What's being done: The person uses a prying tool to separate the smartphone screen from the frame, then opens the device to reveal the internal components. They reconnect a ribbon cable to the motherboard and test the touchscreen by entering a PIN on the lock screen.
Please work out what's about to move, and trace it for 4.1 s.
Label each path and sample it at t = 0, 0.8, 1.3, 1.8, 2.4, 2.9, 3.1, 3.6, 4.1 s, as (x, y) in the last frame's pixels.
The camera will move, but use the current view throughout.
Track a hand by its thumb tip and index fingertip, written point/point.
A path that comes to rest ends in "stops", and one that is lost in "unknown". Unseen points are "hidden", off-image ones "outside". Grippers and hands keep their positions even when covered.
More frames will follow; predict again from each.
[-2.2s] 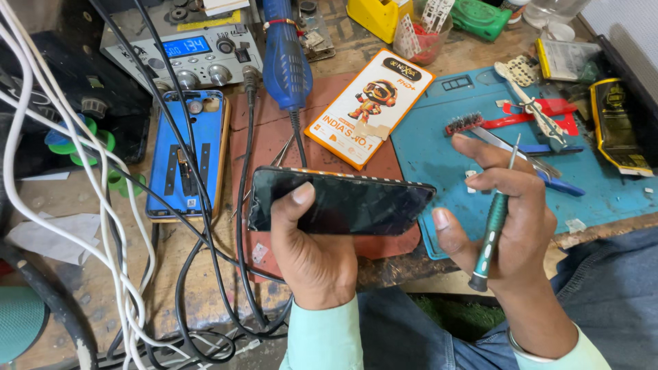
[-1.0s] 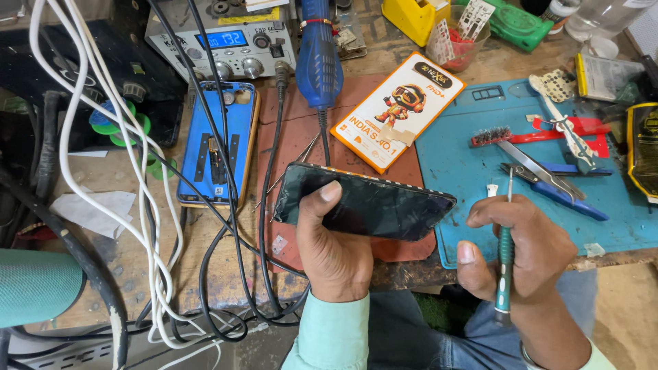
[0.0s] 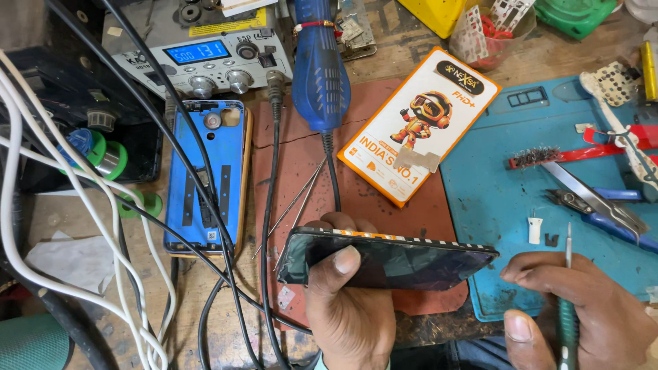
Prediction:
opened black smartphone: (385, 259) (382, 264) (381, 253) (380, 259) (387, 247) (391, 244) (391, 243) (391, 245) (406, 275)
green precision screwdriver: (568, 317) (559, 300) (561, 291) (558, 289) (586, 278) (589, 272) (586, 272) (582, 269) (564, 298)
left hand: (350, 258)/(335, 240) (344, 260)/(330, 244) (333, 249)/(320, 224) (334, 253)/(322, 230) (344, 231)/(339, 211) (353, 225)/(335, 198) (350, 225)/(335, 204) (349, 230)/(334, 205) (356, 273)/(337, 239)
right hand: (511, 304)/(535, 272) (506, 265)/(525, 266) (503, 257)/(526, 251) (500, 253)/(522, 251) (512, 248)/(554, 238) (512, 237)/(554, 238) (506, 250)/(552, 235) (505, 252)/(556, 230) (474, 302)/(540, 256)

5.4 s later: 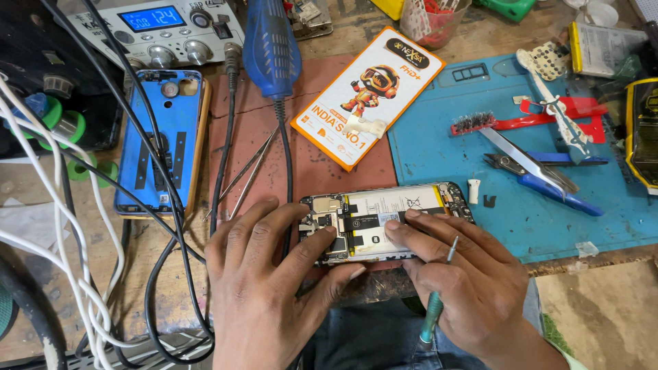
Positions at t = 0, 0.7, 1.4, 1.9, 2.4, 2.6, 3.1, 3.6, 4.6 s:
green precision screwdriver: (437, 294) (447, 288) (444, 285) (494, 213) (543, 144) stops
left hand: (349, 275)/(325, 234) (362, 269)/(334, 231) (363, 263)/(334, 226) (360, 265)/(331, 229) (352, 269)/(325, 229) (352, 269)/(325, 227) (350, 271)/(323, 230) (354, 269)/(327, 229) (357, 275)/(328, 231)
right hand: (401, 253)/(431, 272) (408, 264)/(440, 263) (408, 264)/(442, 255) (607, 182)/(642, 174) (588, 136)/(618, 124) (563, 166)/(593, 159) (502, 200)/(523, 200) (516, 220)/(532, 221) (524, 226)/(538, 229)

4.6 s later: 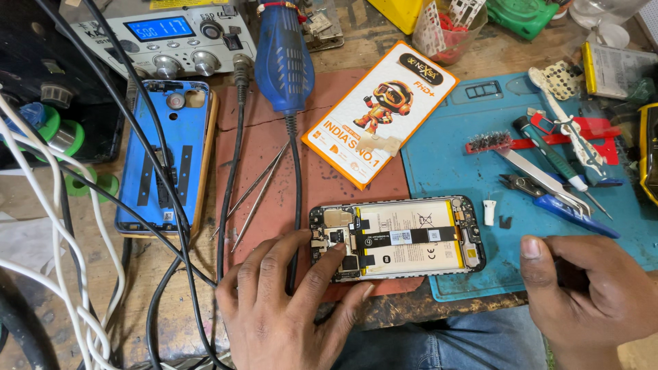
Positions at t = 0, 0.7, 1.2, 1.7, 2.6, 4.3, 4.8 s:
small metal shield plate: (381, 146) (381, 146) (381, 146) (378, 152) (344, 248) (320, 280) (319, 278)
left hand: (364, 292)/(335, 247) (367, 289)/(307, 237) (377, 291)/(315, 238) (377, 292)/(320, 248) (360, 280)/(324, 247) (326, 300)/(313, 297) (324, 301)/(308, 299)
right hand: (531, 242)/(545, 245) (521, 217)/(538, 213) (404, 156)/(406, 129) (402, 154)/(409, 132) (375, 224)/(364, 207) unknown

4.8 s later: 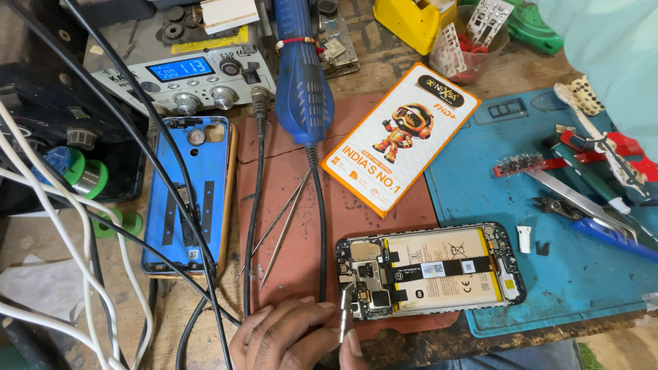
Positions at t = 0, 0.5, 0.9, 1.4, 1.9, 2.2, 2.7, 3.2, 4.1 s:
small metal shield plate: (345, 309) (367, 299) (362, 283) (361, 271) (380, 274) (387, 256) (390, 271) (389, 275) (388, 276)
left hand: (349, 328)/(333, 327) (366, 328)/(348, 316) (358, 314)/(345, 300) (364, 311)/(347, 298) (356, 306)/(336, 281) (358, 315)/(349, 291) (370, 332)/(365, 310) (386, 343)/(386, 309) (388, 338)/(387, 298)
right hand: (400, 36)/(407, 28) (360, 104)/(349, 87) (381, 256)/(359, 240) (392, 252)/(365, 231) (396, 286)/(368, 256) (408, 259)/(389, 230) (407, 265)/(387, 248) (396, 271)/(379, 251) (393, 267)/(379, 245)

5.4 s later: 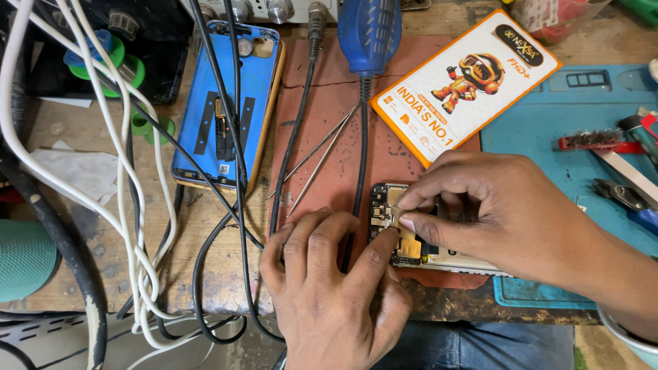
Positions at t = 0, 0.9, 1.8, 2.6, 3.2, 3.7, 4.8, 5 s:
left hand: (391, 276)/(390, 230) (397, 279)/(391, 218) (405, 258)/(381, 217) (407, 258)/(364, 213) (402, 288)/(401, 255) (407, 287)/(404, 255) (413, 294)/(407, 255) (408, 297)/(404, 257)
right hand: (414, 229)/(407, 212) (429, 233)/(419, 215) (415, 226)/(412, 208) (412, 222)/(406, 208) (420, 228)/(412, 208) (426, 242)/(412, 216) (487, 314)/(424, 256) (486, 315)/(427, 256)

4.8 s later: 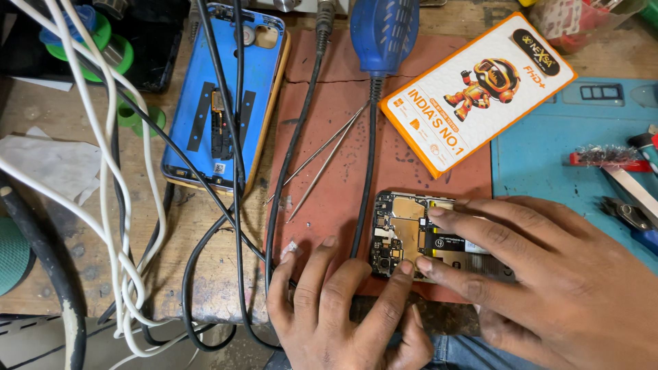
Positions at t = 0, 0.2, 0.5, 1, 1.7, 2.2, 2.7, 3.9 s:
opened black smartphone: (469, 245) (469, 245) (469, 245) (469, 245) (469, 245) (460, 240) (464, 244) (480, 213)
left hand: (410, 302)/(406, 262) (404, 304)/(403, 264) (414, 310)/(375, 258) (412, 304)/(374, 257) (399, 276)/(385, 214) (364, 282)/(343, 229) (348, 283)/(333, 244) (470, 188)/(457, 164)
right hand: (482, 323)/(423, 264) (480, 324)/(425, 264) (473, 314)/(431, 259) (456, 324)/(421, 267) (444, 317)/(419, 255) (467, 289)/(498, 179) (461, 291)/(512, 176) (505, 243)/(550, 217)

